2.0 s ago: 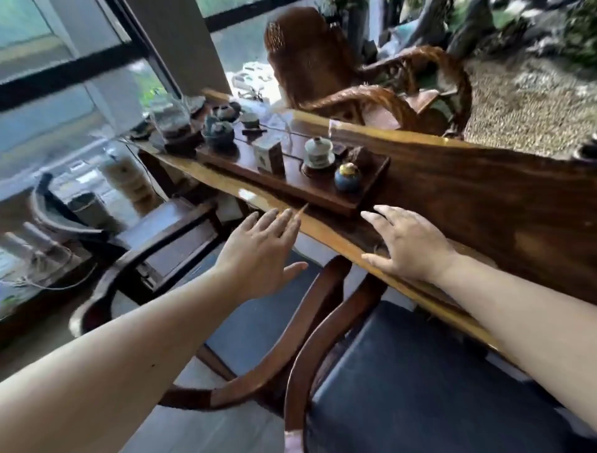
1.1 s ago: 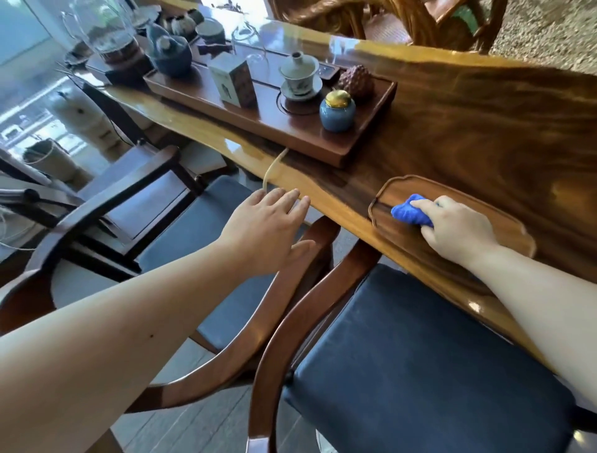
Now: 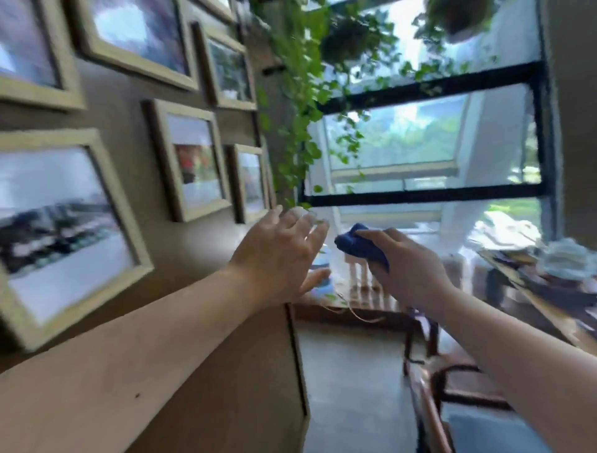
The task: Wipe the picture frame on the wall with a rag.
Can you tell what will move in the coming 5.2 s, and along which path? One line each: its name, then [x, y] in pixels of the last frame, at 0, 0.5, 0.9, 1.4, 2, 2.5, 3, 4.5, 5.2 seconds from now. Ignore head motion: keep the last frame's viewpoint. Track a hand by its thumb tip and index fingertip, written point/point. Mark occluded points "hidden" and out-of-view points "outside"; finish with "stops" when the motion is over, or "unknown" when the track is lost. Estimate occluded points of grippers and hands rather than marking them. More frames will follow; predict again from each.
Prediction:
blue rag: [359, 245] [186, 147] outside outside outside outside [50, 57] hidden hidden
left hand: [324, 271]/[313, 225] [89, 165]/[62, 97] outside outside outside outside outside unknown
right hand: [370, 261]/[359, 230] [201, 168]/[181, 126] outside outside outside outside [82, 94]/[43, 49] unknown

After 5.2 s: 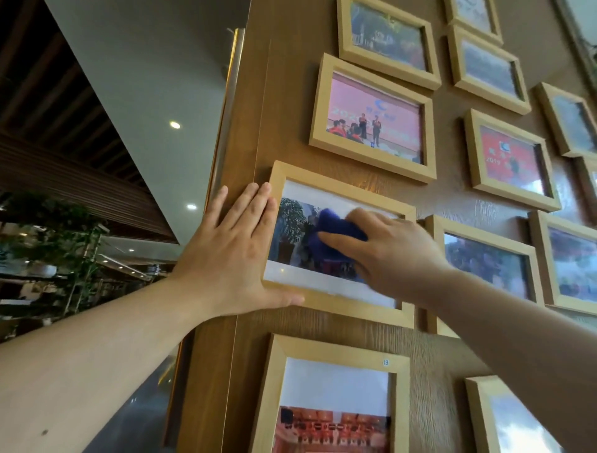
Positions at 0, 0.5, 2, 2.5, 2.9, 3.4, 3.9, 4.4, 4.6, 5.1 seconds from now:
blue rag: [333, 237] [337, 268] [378, 391] [366, 414] [315, 418] outside outside outside outside outside
left hand: [308, 293]/[273, 195] [309, 295]/[273, 195] [284, 447]/[279, 333] [282, 443]/[276, 332] [285, 443]/[277, 331] [281, 439]/[277, 330] [281, 440]/[277, 330] [282, 444]/[279, 332] [284, 450]/[278, 332] outside/[376, 347]
right hand: [353, 260]/[326, 228] [365, 286]/[325, 260] [409, 430]/[373, 378] [364, 452]/[359, 405] outside/[318, 424] outside outside outside outside outside

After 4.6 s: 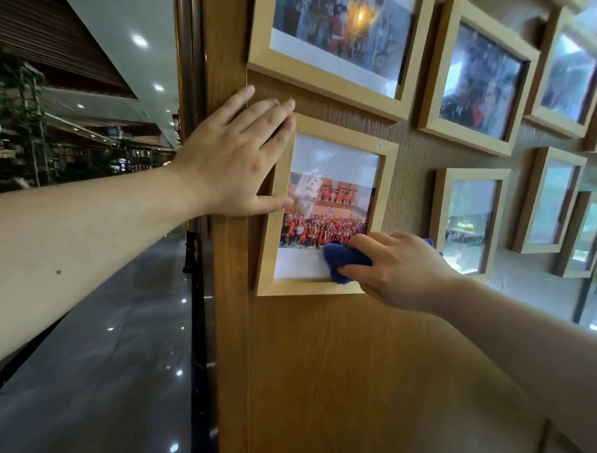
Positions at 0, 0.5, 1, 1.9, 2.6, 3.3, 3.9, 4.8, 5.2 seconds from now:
blue rag: [344, 261] [412, 230] [484, 194] [489, 211] [485, 248] [457, 274] [496, 263] outside outside
left hand: [297, 195]/[287, 110] [377, 198]/[377, 118] [462, 210]/[467, 150] [452, 216]/[460, 155] [453, 218]/[465, 167] [452, 218]/[466, 168] [455, 217]/[467, 167] outside outside
right hand: [365, 272]/[353, 271] [423, 250]/[408, 235] [482, 209]/[478, 194] [483, 220]/[486, 209] [481, 256]/[483, 244] [454, 287]/[452, 273] [497, 273]/[494, 259] outside unknown

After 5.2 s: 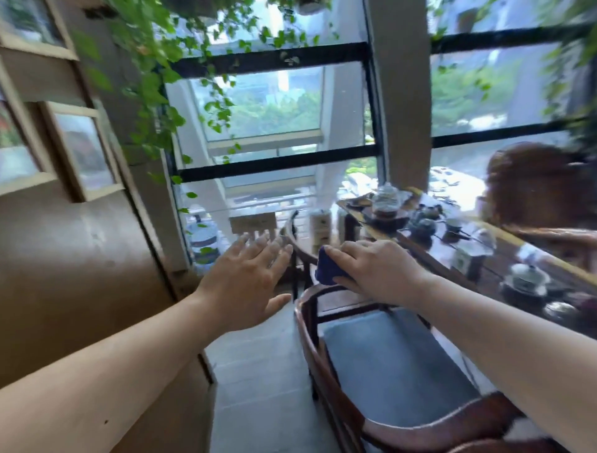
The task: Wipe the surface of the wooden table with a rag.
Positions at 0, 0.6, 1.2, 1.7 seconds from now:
blue rag: [328, 266] [530, 393] outside outside
left hand: [288, 294]/[277, 253] [462, 388]/[447, 335] outside outside
right hand: [336, 275]/[330, 246] [540, 413]/[537, 375] outside outside

